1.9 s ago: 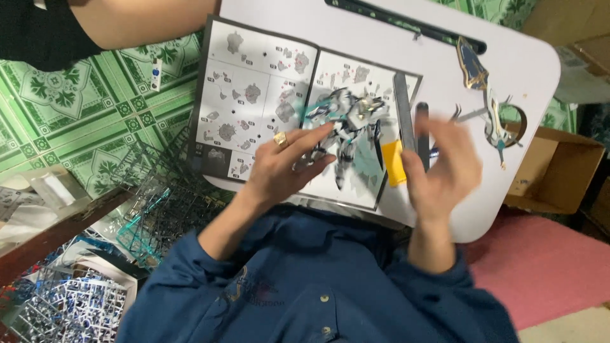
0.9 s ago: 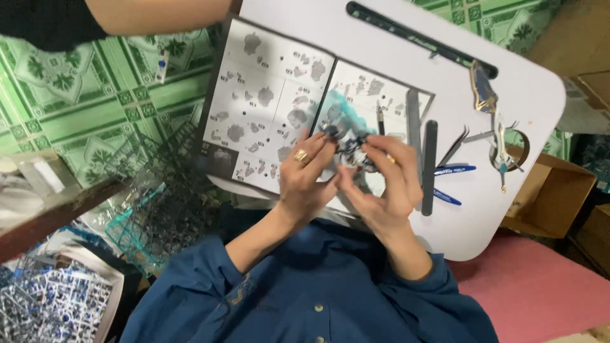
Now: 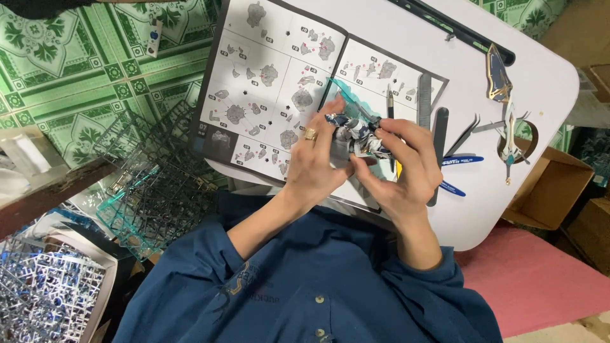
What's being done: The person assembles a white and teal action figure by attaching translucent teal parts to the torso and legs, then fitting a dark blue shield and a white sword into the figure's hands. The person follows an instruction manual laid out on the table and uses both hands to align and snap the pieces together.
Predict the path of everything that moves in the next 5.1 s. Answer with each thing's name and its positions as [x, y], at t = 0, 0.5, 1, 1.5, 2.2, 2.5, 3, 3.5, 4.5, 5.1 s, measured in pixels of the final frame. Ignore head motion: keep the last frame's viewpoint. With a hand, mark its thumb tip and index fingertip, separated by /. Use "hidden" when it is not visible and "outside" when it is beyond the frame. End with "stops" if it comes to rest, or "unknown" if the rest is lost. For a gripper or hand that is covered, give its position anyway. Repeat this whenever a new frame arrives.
white action figure with teal cape: [358, 131] [358, 133] [367, 127] [367, 135] [365, 117] [363, 119] [364, 117] [368, 116] [372, 124] [378, 114]
left hand: [358, 149]/[347, 109] [355, 148]/[345, 115] [365, 148]/[340, 109] [328, 139]/[344, 113] [346, 133]/[343, 102] [333, 127]/[337, 103] [330, 126]/[339, 96] [312, 136]/[314, 93] [346, 139]/[348, 122] [353, 149]/[361, 104]
right hand: [354, 148]/[378, 132] [351, 153]/[375, 138] [433, 166]/[455, 150] [367, 157]/[382, 149] [361, 138]/[366, 130] [358, 143]/[370, 125] [362, 144]/[373, 122] [407, 145]/[424, 108] [388, 146]/[396, 147] [381, 149]/[399, 123]

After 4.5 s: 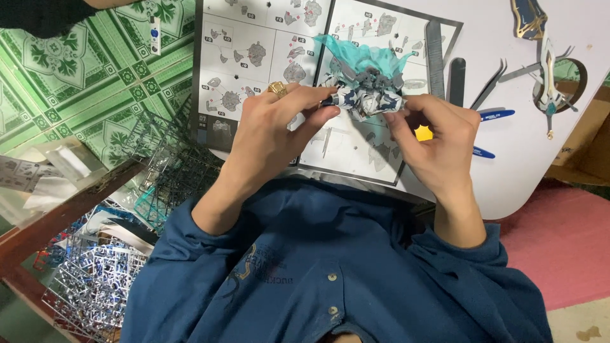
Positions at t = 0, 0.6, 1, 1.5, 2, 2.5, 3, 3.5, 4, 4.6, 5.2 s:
white action figure with teal cape: [365, 91] [371, 78] [376, 54] outside outside [381, 7] [377, 23] [372, 27] [383, 28] [371, 26] [362, 26]
left hand: [336, 111]/[334, 92] [348, 122]/[346, 70] [350, 81]/[346, 47] [374, 67]/[383, 20] [358, 37]/outside [357, 52]/[367, 10] [358, 62]/[358, 30] [365, 70]/[375, 23] [369, 60]/[359, 25] [365, 60]/[362, 35] [361, 62]/[360, 25]
right hand: [391, 114]/[399, 113] [383, 118]/[399, 86] [381, 88]/[390, 66] [398, 54]/[416, 10] [391, 32]/outside [407, 43]/outside [393, 54]/[404, 23] [395, 51]/[402, 11] [438, 34]/outside [373, 66]/[396, 61] [376, 70]/[390, 51]

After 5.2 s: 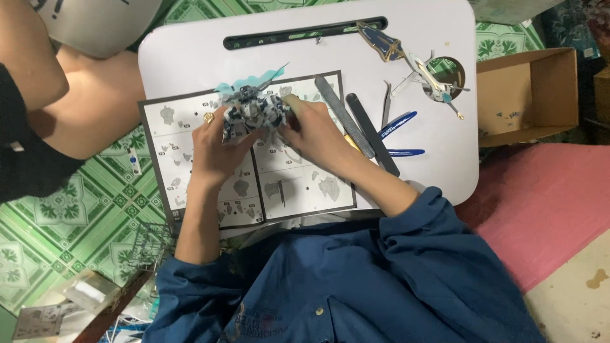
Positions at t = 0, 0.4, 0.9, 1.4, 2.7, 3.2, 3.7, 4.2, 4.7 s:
white action figure with teal cape: [253, 108] [251, 109] [251, 108] [244, 120] [238, 125] [247, 132] [258, 121] [245, 108] [233, 118]
dark blue shield with gold trim: [380, 42] [380, 42] [380, 42] [380, 42] [381, 31] [441, 35] [436, 55] [441, 62] [450, 58]
left hand: [265, 130]/[249, 109] [264, 132]/[246, 105] [257, 144]/[234, 126] [250, 145]/[229, 132] [240, 161]/[222, 145] [249, 154]/[231, 138] [263, 147]/[245, 132] [241, 145]/[230, 125] [211, 147]/[224, 133]
right hand: [277, 131]/[281, 115] [277, 134]/[281, 118] [294, 146]/[299, 133] [442, 97]/[451, 84] [376, 41]/[382, 16] [457, 35]/[430, 7] [451, 54]/[423, 37] [465, 55]/[442, 34] [472, 55]/[448, 27]

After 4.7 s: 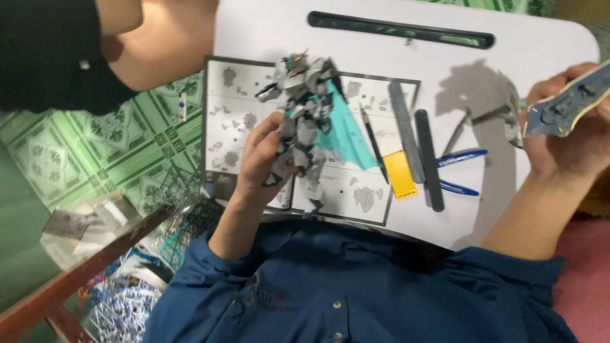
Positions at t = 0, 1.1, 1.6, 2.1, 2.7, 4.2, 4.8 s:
white action figure with teal cape: [305, 114] hidden hidden hidden [245, 120] [350, 151] [350, 151]
dark blue shield with gold trim: [567, 105] [534, 158] [539, 199] [545, 242] hidden hidden [576, 156]
broad white sword with teal gem: [515, 116] [515, 116] [515, 116] [515, 116] [515, 116] [515, 116] [554, 129]
black sanding file: [429, 159] [429, 159] [429, 159] [429, 159] [429, 159] [502, 111] [499, 140]
right hand: [600, 111]/[580, 70] [534, 172]/[526, 153] [545, 220]/[542, 202] [571, 226]/[564, 202] [457, 167]/[489, 132] [484, 142]/[495, 130] [548, 154]/[555, 147]

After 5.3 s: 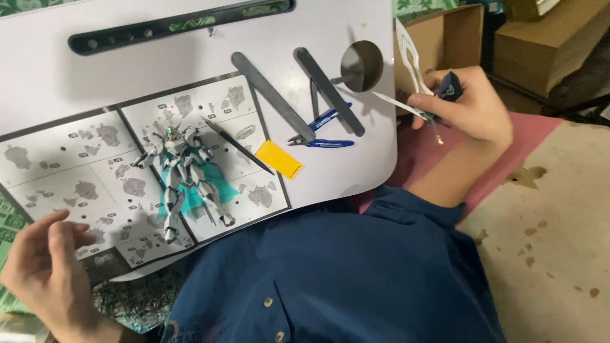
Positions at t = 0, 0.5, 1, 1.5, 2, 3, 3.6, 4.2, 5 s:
white action figure with teal cape: [185, 173] [185, 173] [185, 173] [185, 173] [185, 173] [190, 207] [177, 222] stops
dark blue shield with gold trim: [450, 88] [346, 88] [285, 90] [292, 106] [293, 95] [246, 157] [241, 170] [238, 185] [240, 196]
broad white sword with teal gem: [413, 69] [296, 80] [203, 101] stops
thin white sword: [400, 105] [296, 106] [236, 105] stops
black sanding file: [329, 91] [268, 98] [314, 103] stops
left hand: [60, 223]/[62, 213] [83, 224]/[79, 210] [85, 216]/[68, 205] [97, 183]/[87, 166] [214, 192]/[118, 151] [155, 232]/[168, 157] [169, 244]/[153, 187] [164, 248]/[147, 197] [173, 250]/[155, 200]
right hand: [414, 103]/[413, 103] [318, 111]/[312, 102] [264, 93]/[257, 77] [292, 106]/[275, 85] [310, 102]/[279, 78] [259, 177]/[234, 144] [256, 187]/[230, 158] [247, 210]/[234, 181] [255, 216]/[235, 185]

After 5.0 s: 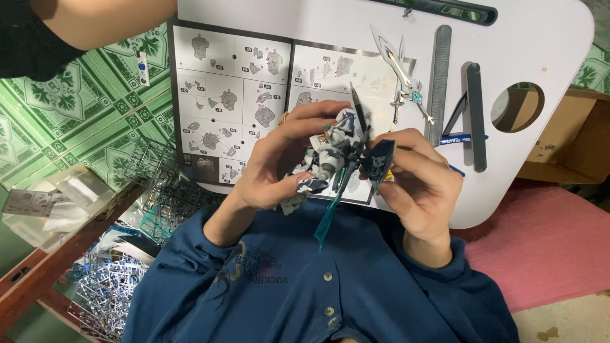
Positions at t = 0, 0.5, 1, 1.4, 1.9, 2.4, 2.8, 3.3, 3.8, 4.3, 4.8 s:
white action figure with teal cape: [329, 160] [331, 159] [328, 156] [316, 164] [318, 163] [317, 163] [265, 145] [271, 146] [295, 166] [290, 189] [312, 194]
dark blue shield with gold trim: [379, 164] [378, 151] [391, 145] [400, 146] [405, 145] [402, 142] [343, 139] [334, 129] stops
thin white sword: [397, 86] [397, 86] [397, 86] [397, 86] [397, 86] [397, 86] [397, 86] [397, 86] [397, 86] [395, 164] [436, 146]
left hand: [313, 179]/[335, 129] [319, 174]/[337, 124] [314, 169]/[331, 120] [290, 167]/[322, 119] [294, 160]/[324, 124] [291, 163]/[321, 113] [249, 162]/[281, 106] [239, 159]/[263, 106] [277, 174]/[291, 119] [269, 194]/[304, 157] [292, 183]/[333, 146]
right hand: [381, 188]/[376, 153] [379, 178]/[376, 144] [404, 166]/[384, 136] [416, 165]/[395, 137] [426, 165]/[404, 142] [420, 156]/[396, 138] [341, 150]/[346, 125] [398, 133]/[409, 121] [405, 141]/[405, 142] [415, 176]/[421, 162] [518, 110]/[507, 103]

